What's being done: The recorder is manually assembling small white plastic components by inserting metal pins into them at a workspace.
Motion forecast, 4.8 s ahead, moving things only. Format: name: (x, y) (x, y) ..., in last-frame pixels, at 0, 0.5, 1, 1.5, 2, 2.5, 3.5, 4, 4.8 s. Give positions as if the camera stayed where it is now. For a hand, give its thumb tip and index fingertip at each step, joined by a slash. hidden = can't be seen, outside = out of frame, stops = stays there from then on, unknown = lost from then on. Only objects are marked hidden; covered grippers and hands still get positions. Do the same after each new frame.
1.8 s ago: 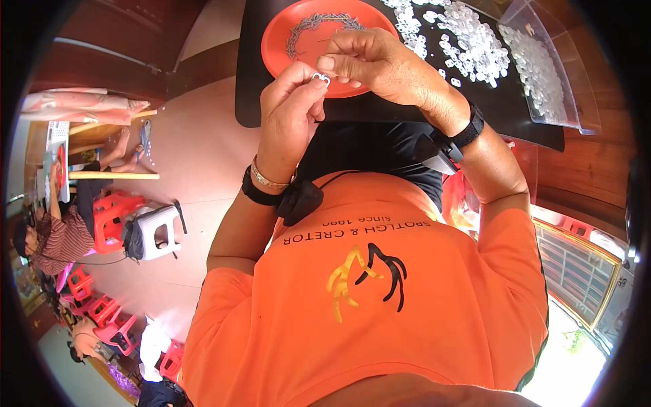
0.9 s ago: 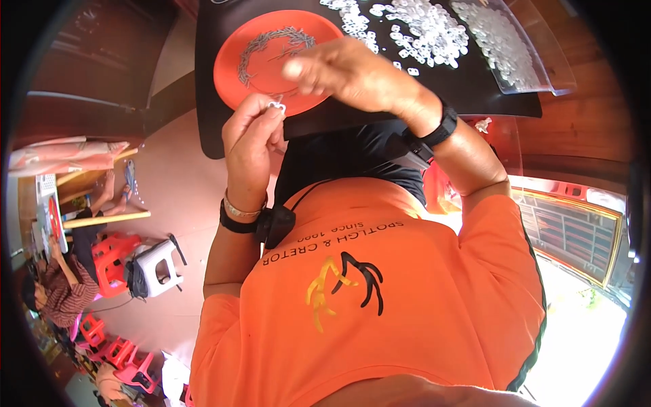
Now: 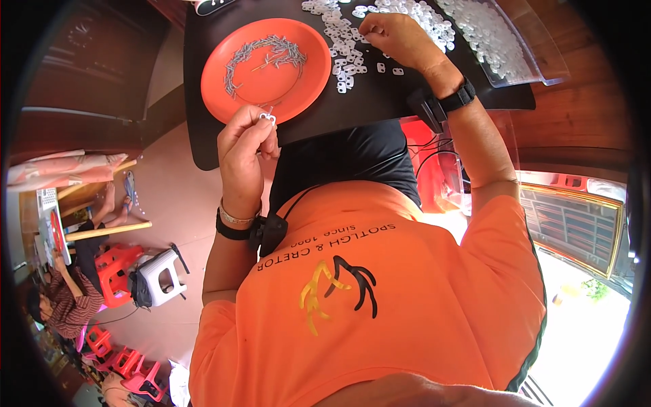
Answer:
white plastic two-hole base: (269, 118) (270, 118) (267, 118) (271, 111) (264, 114) (267, 114) (268, 116) (277, 114) (294, 109)
white plastic oval cap: hidden hidden hidden (324, 36) (268, 96) (264, 108) (267, 112) (276, 109) (293, 105)
left hand: (263, 119)/(273, 125) (265, 119)/(273, 127) (265, 121)/(268, 130) (268, 113)/(272, 124) (264, 115)/(267, 126) (262, 117)/(266, 134) (250, 114)/(271, 116) (253, 113)/(274, 117) (271, 108)/(285, 123)
right hand: (369, 33)/(362, 28) (344, 55)/(340, 46) (357, 14)/(360, 8) (333, 37)/(323, 32) (274, 94)/(264, 89) (273, 107)/(267, 104) (271, 127)/(262, 106) (273, 126)/(268, 111) (292, 125)/(291, 102)

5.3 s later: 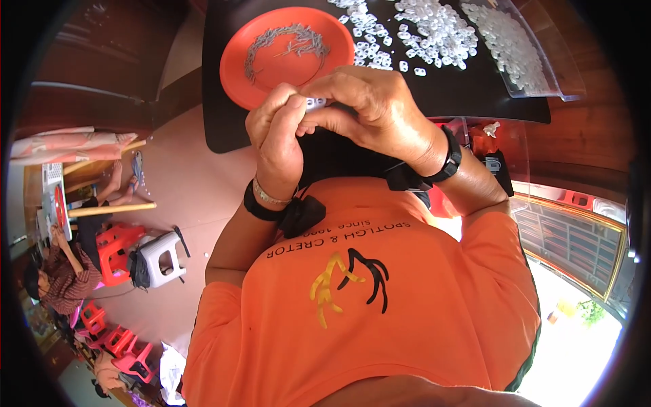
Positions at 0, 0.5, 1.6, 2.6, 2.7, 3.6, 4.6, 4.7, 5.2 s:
white plastic two-hole base: (403, 65) (403, 65) (399, 65) (320, 123) (310, 120) (241, 131) (283, 104) (290, 103) (295, 104)
left hand: (295, 96)/(301, 120) (256, 104)/(275, 117) (273, 109)/(289, 124) (313, 117)/(327, 129) (305, 116)/(321, 126) (249, 124)/(259, 137) (285, 106)/(300, 113) (292, 102)/(305, 111) (295, 103)/(306, 113)

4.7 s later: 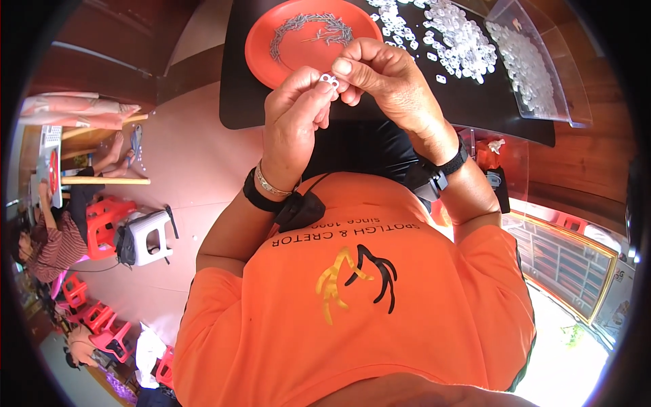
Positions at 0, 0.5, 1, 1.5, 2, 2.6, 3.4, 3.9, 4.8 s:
white plastic two-hole base: (330, 80) (332, 84) (326, 84) (321, 83) (316, 83) (315, 86) (318, 76) (307, 77) (304, 86)
small metal pin: (335, 74) (336, 78) (339, 80) (331, 78) (323, 77) (321, 79) (324, 68) (318, 72) (308, 80)
white plastic oval cap: hidden hidden hidden hidden hidden hidden (323, 54) (314, 71) (310, 71)
right hand: (339, 65)/(336, 77) (337, 68)/(338, 81) (341, 66)/(342, 80) (333, 77)/(337, 88) (398, 15)/(396, 16) (391, 20)/(392, 14) (332, 52)/(313, 47) (323, 67)/(320, 66) (322, 75)/(314, 68)

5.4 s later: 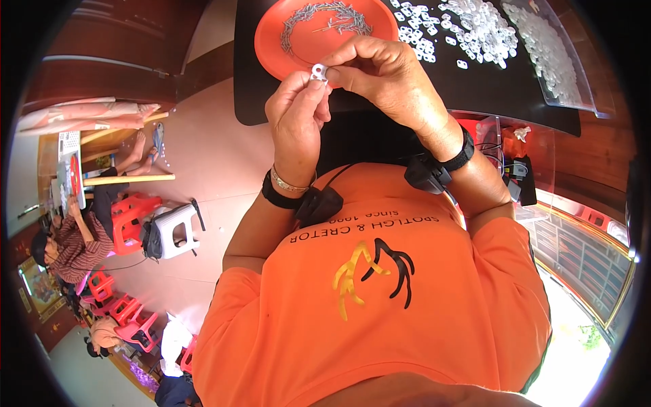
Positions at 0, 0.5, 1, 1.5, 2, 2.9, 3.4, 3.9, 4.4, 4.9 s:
white plastic two-hole base: (318, 79) (327, 83) (328, 85) (332, 85) (393, 26) hidden hidden hidden hidden hidden
white plastic oval cap: (319, 71) (326, 73) (327, 79) (332, 81) (394, 21) hidden hidden hidden hidden hidden
white plastic two-hole base: hidden hidden hidden hidden hidden hidden hidden (344, 77) (320, 80) (300, 84)
left hand: (315, 80)/(326, 93) (314, 76)/(334, 82) (314, 76)/(334, 85) (313, 74)/(331, 91) (314, 83)/(333, 97) (311, 87)/(328, 101) (316, 87)/(334, 100) (330, 74)/(355, 84) (330, 85)/(341, 88) (295, 83)/(304, 93)
right hand: (332, 75)/(325, 67) (332, 95)/(327, 74) (334, 93)/(328, 71) (333, 93)/(337, 83) (406, 31)/(403, 18) (397, 3)/outside outside (360, 77)/(356, 70) (352, 91)/(327, 73) (315, 34)/(305, 32)

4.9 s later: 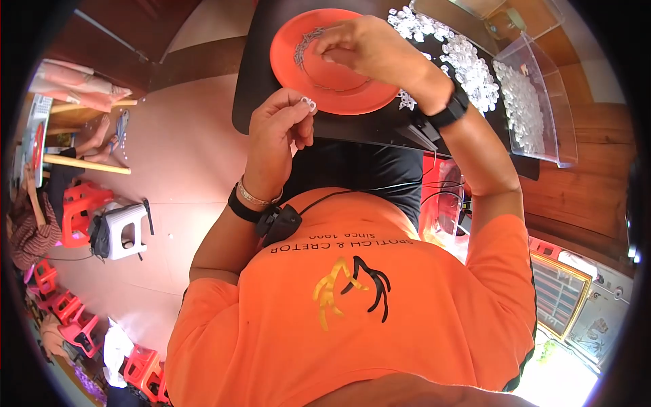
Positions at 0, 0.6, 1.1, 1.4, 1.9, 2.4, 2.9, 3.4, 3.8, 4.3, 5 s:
white plastic two-hole base: (308, 104) (308, 104) (324, 95) (334, 92) (343, 94) (341, 96) (332, 97) (323, 98) (325, 99) (339, 99) (355, 101)
small metal pin: hidden hidden (344, 55) (346, 65) (349, 89) (342, 89) (334, 90) (328, 90) (330, 92) (344, 92) (345, 94)
left hand: (304, 102)/(310, 113) (303, 102)/(310, 112) (318, 92)/(325, 106) (328, 91)/(332, 105) (337, 95)/(346, 105) (337, 96)/(343, 109) (333, 101)/(335, 116) (318, 95)/(321, 108) (320, 97)/(322, 110) (333, 97)/(337, 109) (347, 100)/(355, 109)
right hand: (330, 58)/(320, 53) (311, 61)/(309, 55) (353, 53)/(344, 49) (354, 72)/(352, 81) (350, 75)/(349, 89) (345, 81)/(346, 93) (339, 92)/(341, 99) (420, 32)/(416, 27) (409, 38)/(414, 34) (418, 41)/(415, 33) (376, 87)/(364, 70)

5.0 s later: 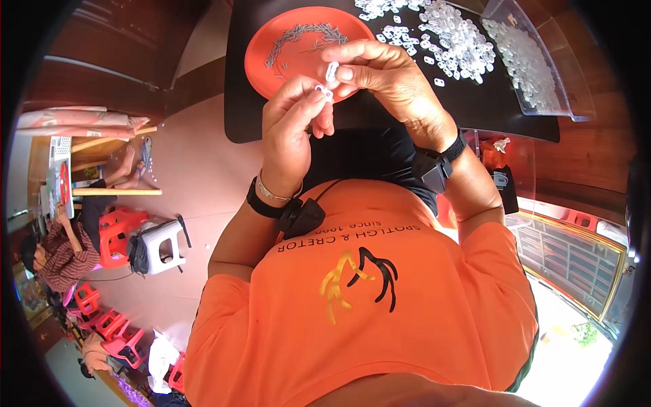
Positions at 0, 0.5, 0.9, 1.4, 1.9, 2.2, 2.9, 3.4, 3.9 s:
white plastic two-hole base: (323, 92) (310, 96) (314, 99) (317, 99) (317, 100) (317, 100) (298, 93) (315, 75) (268, 56)
white plastic oval cap: (332, 72) (324, 81) (326, 85) (328, 93) (324, 93) (328, 93) (335, 55) (317, 70) (278, 56)
left hand: (314, 92)/(326, 99) (304, 95)/(314, 104) (310, 98)/(315, 111) (314, 99)/(319, 111) (312, 100)/(319, 112) (314, 99)/(319, 112) (292, 93)/(301, 100) (304, 73)/(319, 79) (260, 58)/(275, 66)
right hand: (340, 73)/(327, 59) (332, 73)/(317, 69) (333, 80)/(318, 74) (331, 87)/(320, 84) (327, 87)/(318, 86) (330, 88)/(321, 85) (337, 51)/(327, 44) (311, 60)/(309, 61) (320, 38)/(315, 33)

